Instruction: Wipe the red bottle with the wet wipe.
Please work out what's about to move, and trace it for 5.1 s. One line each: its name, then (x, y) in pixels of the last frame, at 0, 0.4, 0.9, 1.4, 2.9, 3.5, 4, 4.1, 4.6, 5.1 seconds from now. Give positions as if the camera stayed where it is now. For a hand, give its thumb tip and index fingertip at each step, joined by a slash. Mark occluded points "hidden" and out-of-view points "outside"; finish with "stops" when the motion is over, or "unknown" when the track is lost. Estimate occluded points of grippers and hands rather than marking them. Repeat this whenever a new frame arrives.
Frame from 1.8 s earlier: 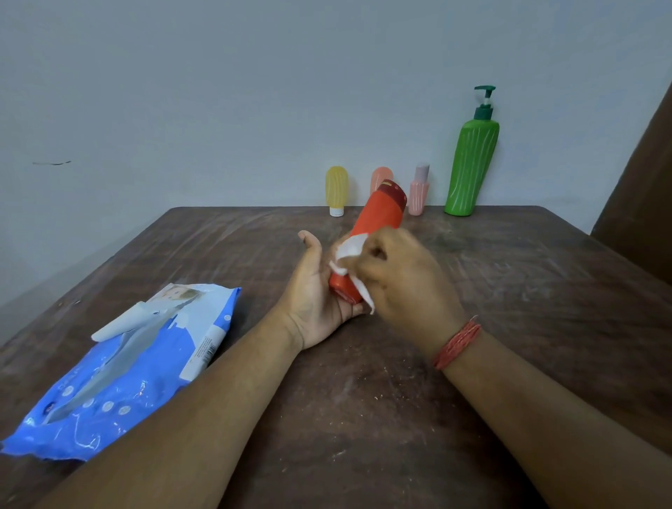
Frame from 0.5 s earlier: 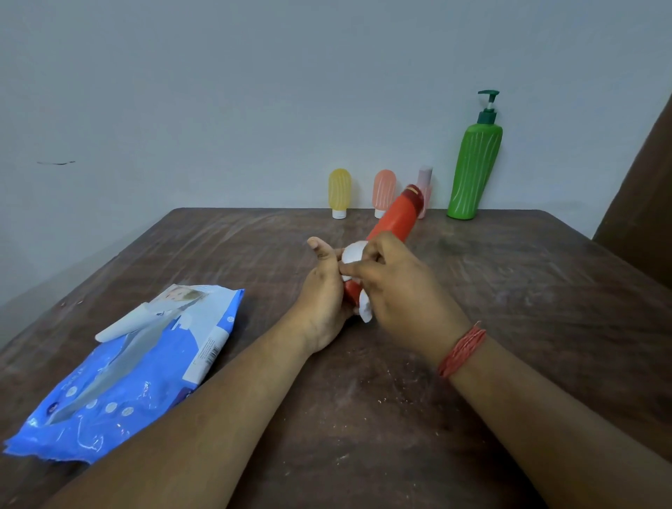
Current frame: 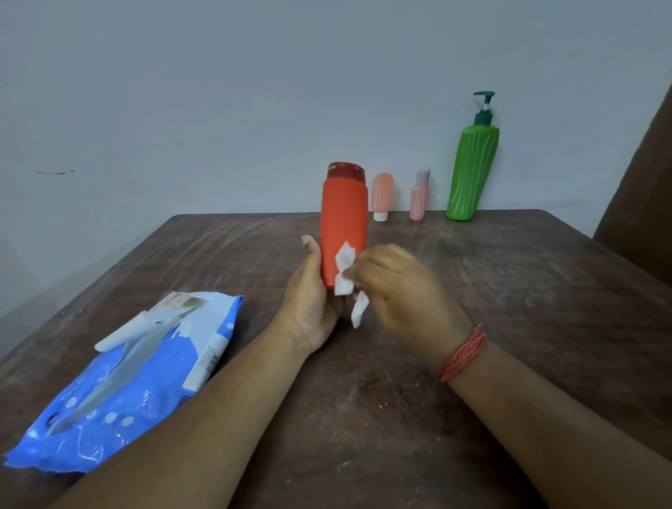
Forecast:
red bottle: (343, 225) (339, 228) (352, 225) (381, 244) (389, 255) (378, 241) (376, 247) (373, 241) (356, 252) (362, 257)
white wet wipe: (348, 273) (347, 267) (359, 273) (406, 227) (422, 218) (360, 249) (413, 222) (400, 244) (359, 269) (373, 252)
left hand: (308, 237)/(358, 254) (309, 237)/(350, 246) (319, 235)/(366, 246) (352, 243)/(383, 260) (358, 247)/(386, 268) (313, 233)/(380, 259) (333, 240)/(381, 264) (332, 238)/(377, 261) (338, 235)/(378, 246) (338, 238)/(377, 255)
right hand: (367, 285)/(347, 280) (366, 277)/(352, 258) (369, 273)/(362, 265) (416, 227)/(410, 216) (434, 214)/(424, 208) (371, 272)/(361, 269) (428, 228)/(413, 221) (405, 243)/(400, 236) (364, 266)/(363, 258) (381, 255)/(376, 244)

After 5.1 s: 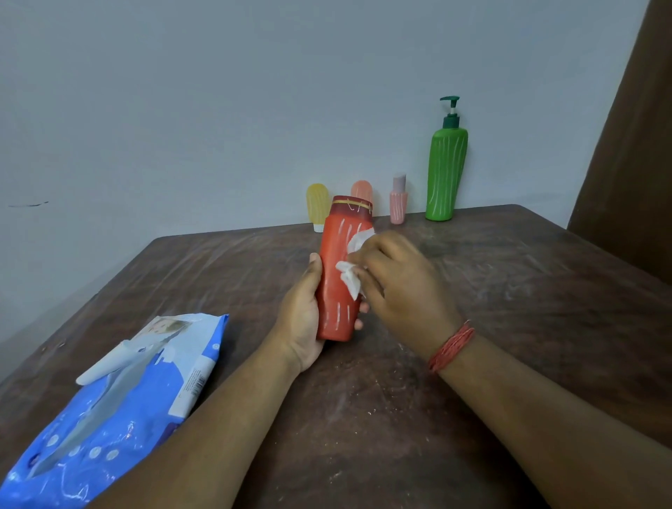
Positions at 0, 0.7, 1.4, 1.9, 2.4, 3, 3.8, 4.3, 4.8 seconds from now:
red bottle: (342, 268) (375, 276) (367, 279) (374, 278) (381, 274) (374, 276) (360, 268) (357, 273) (351, 274)
white wet wipe: (353, 262) (391, 223) (390, 233) (394, 228) (415, 226) (373, 230) (391, 256) (391, 243) (356, 241)
left hand: (318, 251)/(358, 264) (352, 262)/(373, 275) (349, 262)/(368, 272) (357, 263)/(372, 268) (362, 272)/(375, 280) (358, 265)/(371, 274) (330, 254)/(364, 269) (331, 255)/(367, 275) (330, 256)/(367, 276)
right hand: (360, 264)/(355, 254) (404, 227)/(393, 217) (397, 240)/(390, 228) (402, 231)/(396, 224) (426, 214)/(410, 207) (396, 230)/(386, 222) (396, 228)/(380, 235) (393, 238)/(392, 232) (375, 261)/(362, 243)

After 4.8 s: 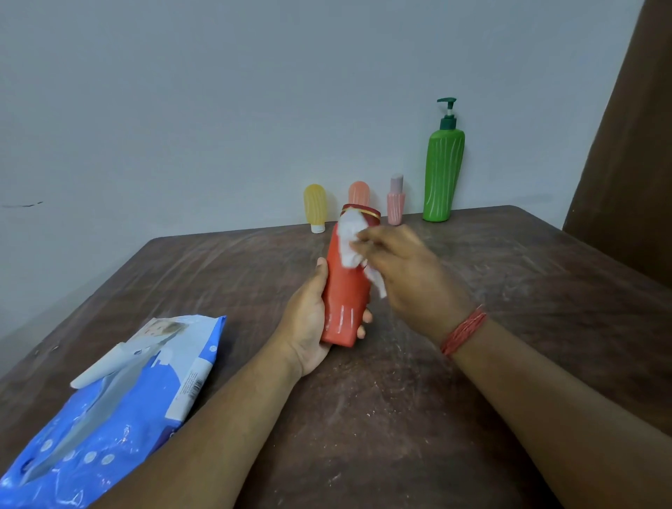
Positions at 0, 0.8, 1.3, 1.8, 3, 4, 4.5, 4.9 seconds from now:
red bottle: (349, 274) (354, 276) (358, 279) (360, 279) (340, 266) (326, 264) (314, 264) (320, 262)
white wet wipe: (354, 241) (365, 260) (351, 261) (347, 262) (358, 259) (345, 278) (335, 289) (346, 295)
left hand: (328, 256)/(365, 276) (334, 257)/(364, 274) (340, 261)/(364, 277) (324, 254)/(369, 282) (310, 251)/(361, 270) (298, 253)/(343, 264) (286, 256)/(329, 266) (289, 256)/(327, 267)
right hand: (373, 261)/(359, 243) (377, 265)/(370, 255) (364, 265)/(356, 251) (374, 271)/(351, 254) (373, 265)/(361, 256) (350, 285)/(344, 282) (340, 298)/(337, 293) (343, 292)/(349, 291)

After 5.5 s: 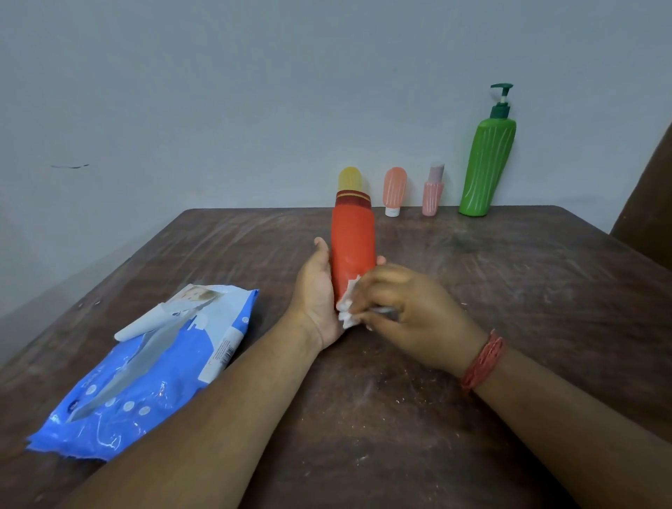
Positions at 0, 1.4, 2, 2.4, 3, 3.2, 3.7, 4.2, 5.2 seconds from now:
red bottle: (354, 254) (357, 252) (349, 246) (361, 250) (360, 250) (365, 252) (378, 260) (360, 247) (376, 258)
white wet wipe: (349, 304) (364, 302) (363, 289) (373, 256) (373, 265) (351, 311) (369, 258) (365, 280) (378, 281)
left hand: (320, 237)/(375, 257) (338, 243)/(374, 254) (326, 242)/(366, 249) (338, 244)/(371, 245) (337, 245)/(370, 249) (344, 242)/(384, 263) (364, 253)/(394, 260) (338, 243)/(372, 251) (357, 247)/(394, 267)
right hand: (360, 308)/(355, 305) (377, 302)/(362, 294) (370, 293)/(360, 284) (393, 265)/(379, 249) (386, 281)/(369, 267) (369, 318)/(354, 313) (393, 267)/(373, 259) (383, 289)/(366, 277) (399, 287)/(378, 276)

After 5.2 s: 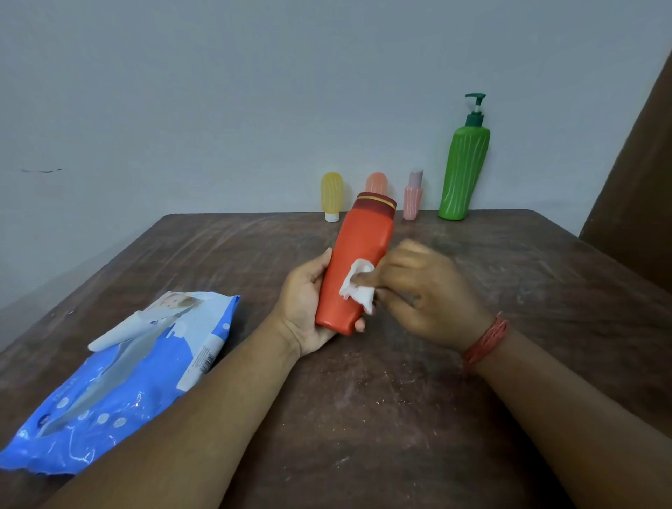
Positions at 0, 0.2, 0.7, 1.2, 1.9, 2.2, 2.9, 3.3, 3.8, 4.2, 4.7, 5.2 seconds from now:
red bottle: (356, 262) (366, 271) (384, 278) (364, 276) (358, 266) (364, 271) (373, 270) (358, 252) (353, 248) (359, 251) (361, 252) (336, 242)
white wet wipe: (358, 284) (403, 228) (399, 223) (351, 283) (361, 289) (366, 269) (410, 219) (387, 256) (383, 256) (397, 248) (405, 248) (389, 238)
left hand: (337, 251)/(374, 271) (343, 258)/(381, 275) (347, 241)/(396, 268) (315, 234)/(387, 266) (311, 234)/(376, 255) (324, 234)/(390, 269) (335, 237)/(396, 264) (329, 235)/(368, 244) (322, 242)/(349, 237) (333, 254)/(318, 240) (380, 285)/(319, 265) (351, 276)/(299, 256)
right hand: (378, 290)/(358, 280) (417, 239)/(402, 226) (418, 238)/(399, 226) (378, 288)/(353, 284) (387, 292)/(359, 283) (394, 278)/(364, 262) (424, 239)/(405, 211) (381, 253)/(376, 246) (379, 258)/(372, 238) (397, 254)/(393, 231) (407, 255)/(402, 233) (393, 238)/(386, 216)

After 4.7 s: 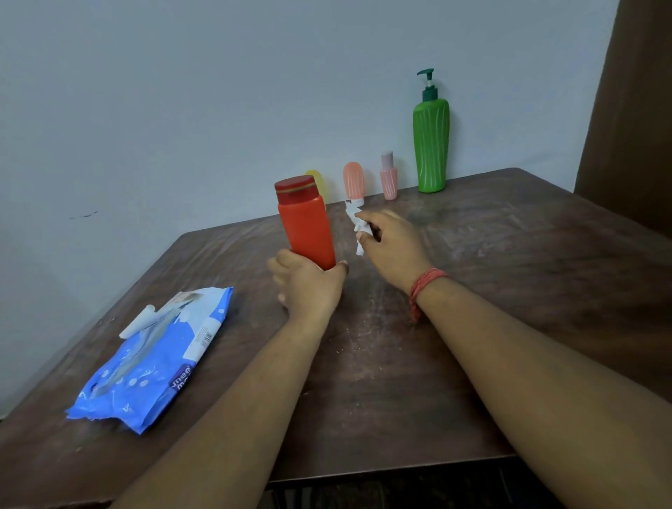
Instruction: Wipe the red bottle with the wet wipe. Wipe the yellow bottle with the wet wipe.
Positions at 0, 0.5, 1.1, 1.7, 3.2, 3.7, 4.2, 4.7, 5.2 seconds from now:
red bottle: (310, 233) (293, 230) (273, 193) (271, 182) stops
white wet wipe: (359, 225) (345, 218) (343, 215) (336, 216) (348, 212) (352, 225) (337, 215) stops
small yellow bottle: (318, 185) (318, 185) (318, 185) (318, 185) (309, 220) (303, 237) (323, 237) (329, 241) (330, 242)
left hand: (344, 260)/(291, 251) (322, 257)/(276, 247) (295, 220)/(261, 213) (289, 206)/(260, 199) (321, 236)/(320, 237) (308, 253)/(312, 255) (321, 255)/(323, 244) (328, 259)/(330, 246) (327, 259)/(330, 246)
right hand: (361, 231)/(356, 212) (347, 218)/(340, 200) (347, 216)/(338, 204) (341, 219)/(333, 202) (352, 216)/(340, 205) (356, 231)/(350, 215) (346, 225)/(338, 211) (349, 231)/(340, 219) (348, 232)/(337, 216)

